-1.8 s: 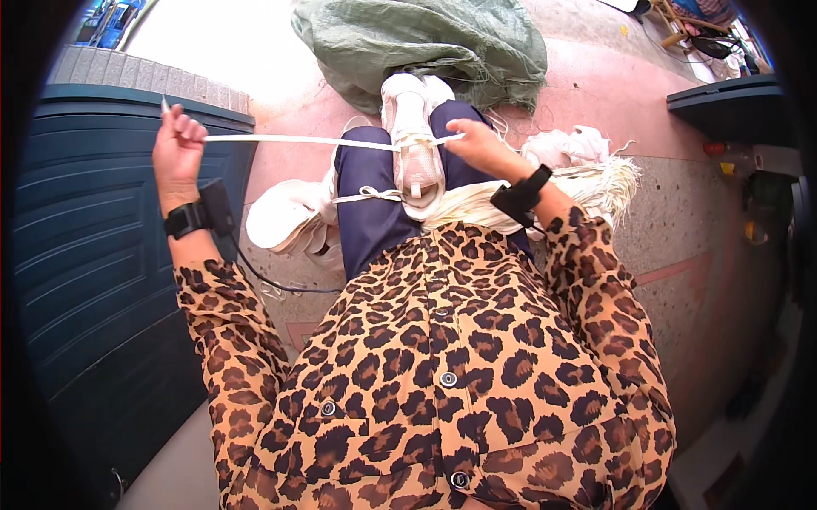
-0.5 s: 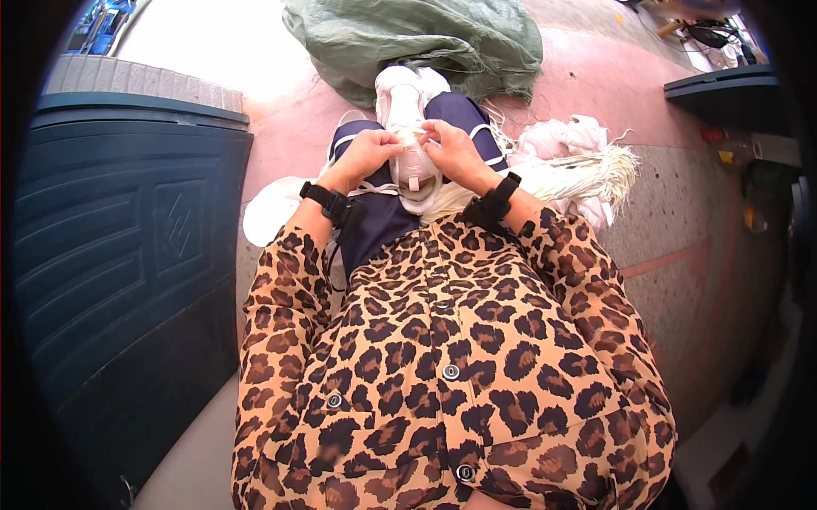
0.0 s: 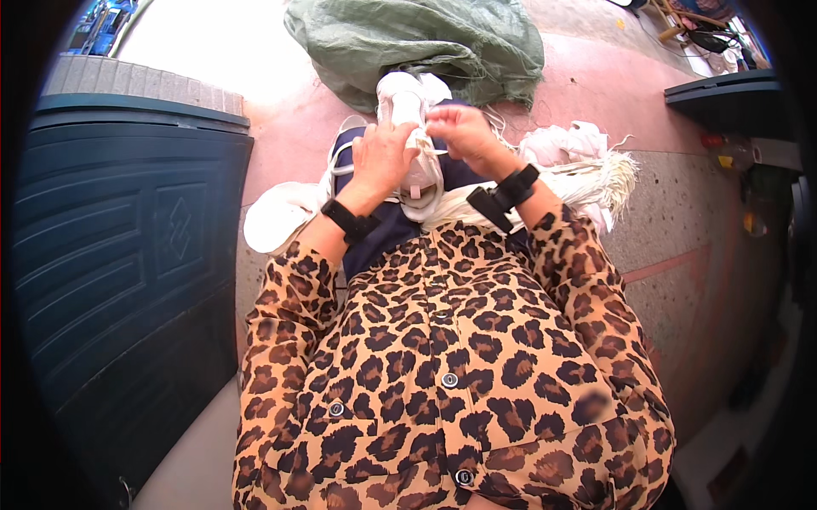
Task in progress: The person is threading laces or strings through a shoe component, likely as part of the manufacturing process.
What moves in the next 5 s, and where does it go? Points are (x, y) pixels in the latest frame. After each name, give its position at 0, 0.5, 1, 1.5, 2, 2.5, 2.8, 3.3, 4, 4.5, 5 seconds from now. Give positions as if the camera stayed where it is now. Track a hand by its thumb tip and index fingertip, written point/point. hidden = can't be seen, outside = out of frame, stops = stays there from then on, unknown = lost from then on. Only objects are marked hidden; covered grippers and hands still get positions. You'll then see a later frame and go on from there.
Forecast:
flat white shoelace: (415, 140) (377, 121) (390, 119) (404, 134) (405, 146) (405, 147) (403, 142) (393, 156) (408, 151) stops
left hand: (414, 147)/(409, 139) (220, 26)/(235, 22) (261, 42)/(277, 40) (345, 102)/(336, 90) (392, 172)/(391, 160) (392, 166)/(393, 153) (396, 157)/(392, 155) (195, 251)/(195, 259) (392, 158)/(385, 159) (383, 180)/(380, 182) (388, 155)/(388, 172)
right hand: (425, 123)/(423, 121) (439, 138)/(440, 143) (429, 149)/(426, 144) (422, 149)/(423, 148) (422, 146)/(418, 138) (417, 147)/(412, 138) (415, 150)/(409, 135) (527, 92)/(528, 96) (425, 159)/(427, 147) (427, 150)/(440, 157) (427, 152)/(413, 138)

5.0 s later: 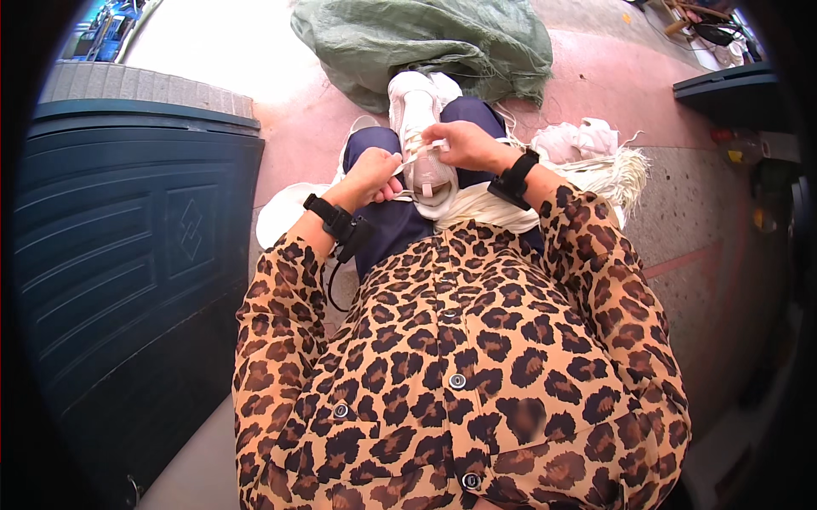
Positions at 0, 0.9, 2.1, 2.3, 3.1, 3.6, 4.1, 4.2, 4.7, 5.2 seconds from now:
flat white shoelace: (419, 152) (425, 147) (427, 147) (425, 143) (430, 137) (432, 140) (432, 140) (435, 140) (429, 133) (423, 146)
left hand: (400, 154)/(400, 171) (346, 189)/(343, 180) (365, 177)/(363, 175) (399, 135)/(397, 134) (432, 148)/(429, 139) (429, 151)/(429, 147) (428, 147)/(435, 144) (427, 150)/(430, 149) (427, 144)/(425, 140) (400, 160)/(394, 157)
right hand: (439, 151)/(424, 137) (510, 129)/(511, 132) (565, 111)/(565, 104) (473, 139)/(470, 131) (450, 143)/(439, 138) (450, 143)/(440, 140) (450, 143)/(444, 141) (450, 144)/(446, 141) (431, 135)/(429, 135) (442, 146)/(439, 135)

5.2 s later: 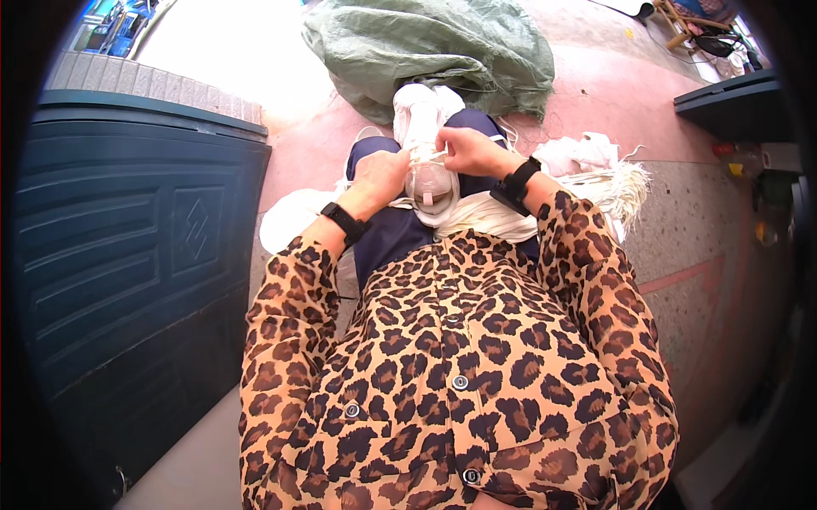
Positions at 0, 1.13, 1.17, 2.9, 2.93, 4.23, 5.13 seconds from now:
left hand: (403, 169)/(398, 167) (205, 125)/(215, 124) (228, 127)/(235, 126) (415, 173)/(408, 175) (414, 175)/(407, 176) (391, 171)/(394, 172) (399, 164)/(397, 162)
right hand: (445, 157)/(441, 146) (640, 112)/(627, 96) (615, 116)/(602, 104) (459, 170)/(460, 168) (458, 171)/(460, 169) (425, 168)/(430, 182) (515, 79)/(503, 98)

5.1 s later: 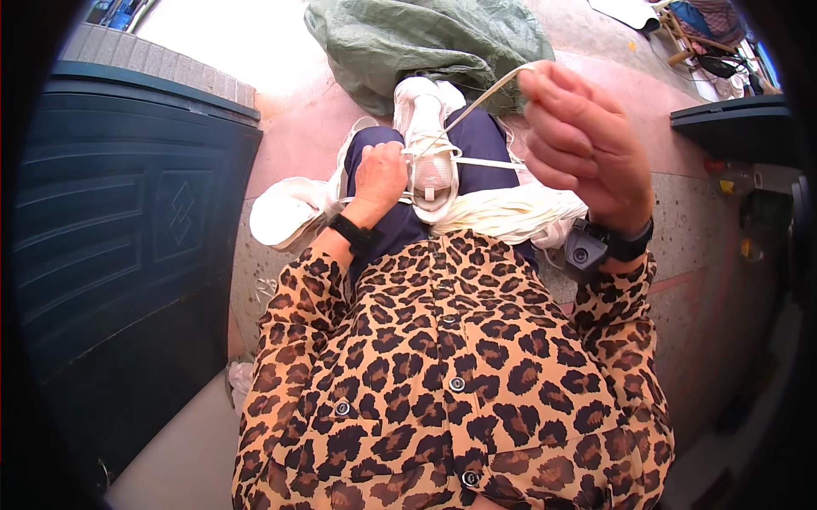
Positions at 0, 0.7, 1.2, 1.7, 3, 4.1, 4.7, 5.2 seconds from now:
left hand: (399, 156)/(396, 154) (358, 99)/(381, 108) (384, 160)/(388, 154) (396, 174)/(395, 181) (406, 175)/(407, 170) (428, 139)/(416, 138) (421, 117)/(412, 119) (261, 247)/(248, 238)
right hand: (549, 81)/(535, 98) (567, 18)/(547, 10) (463, 166)/(462, 167) (467, 162)/(464, 164) (455, 173)/(455, 170) (443, 159)/(446, 161) (484, 123)/(483, 114) (482, 205)/(485, 206)

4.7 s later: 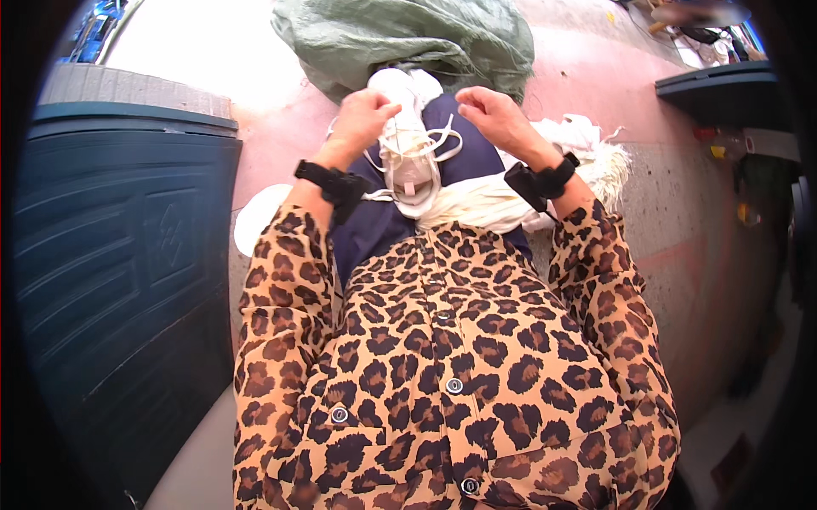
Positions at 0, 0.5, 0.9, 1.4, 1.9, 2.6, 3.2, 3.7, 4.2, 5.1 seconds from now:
white and pink shoe upper: (260, 219) (275, 226) (260, 213) (215, 247) (217, 257) (329, 172) (407, 119) (402, 138) (411, 130) (405, 141)
left hand: (396, 107)/(388, 111) (250, 258)/(236, 250) (215, 212)/(205, 191) (185, 258)/(170, 243) (183, 275)/(179, 268) (282, 195)/(281, 186) (395, 196)/(392, 177) (376, 197)/(382, 185) (412, 206)/(411, 193) (397, 179)/(385, 178)
right hand: (463, 107)/(460, 98) (469, 193)/(472, 193) (600, 69)/(590, 28) (336, 189)/(334, 185) (262, 195)/(262, 200) (409, 155)/(405, 166) (452, 117)/(441, 121) (431, 163)/(415, 175) (453, 168)/(447, 171) (437, 157)/(444, 159)

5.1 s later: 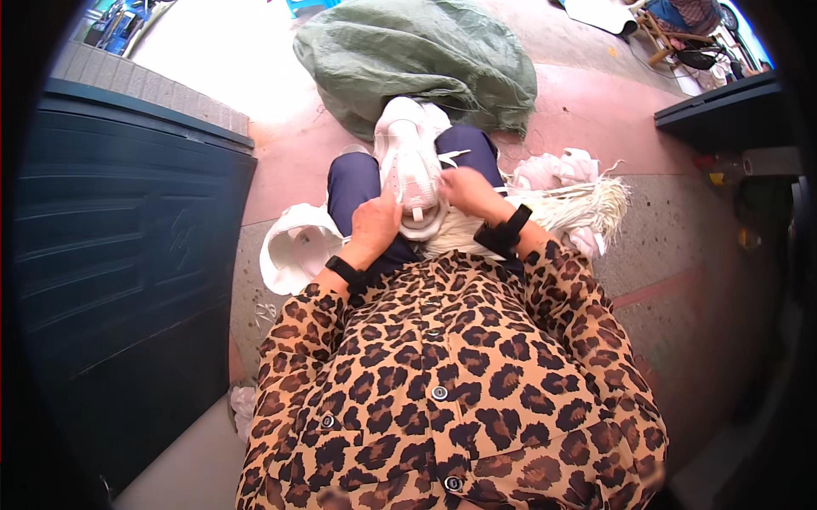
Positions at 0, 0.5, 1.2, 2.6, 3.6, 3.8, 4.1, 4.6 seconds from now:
flat white shoelace: (451, 157) (405, 193) (433, 192) (420, 160) (398, 150) (408, 147) (421, 132) (415, 149)
left hand: (402, 206)/(391, 205) (401, 174)/(420, 188) (437, 195)/(431, 195) (406, 157)/(397, 155) (211, 165)/(211, 169) (108, 274)/(107, 282) (91, 264)/(95, 254) (380, 164)/(375, 152)
right hand: (439, 188)/(446, 190) (411, 192)/(416, 188) (432, 157)/(427, 180) (419, 147)/(423, 153) (492, 156)/(490, 153) (625, 137)/(617, 124) (741, 147)/(741, 140) (448, 167)/(448, 167)

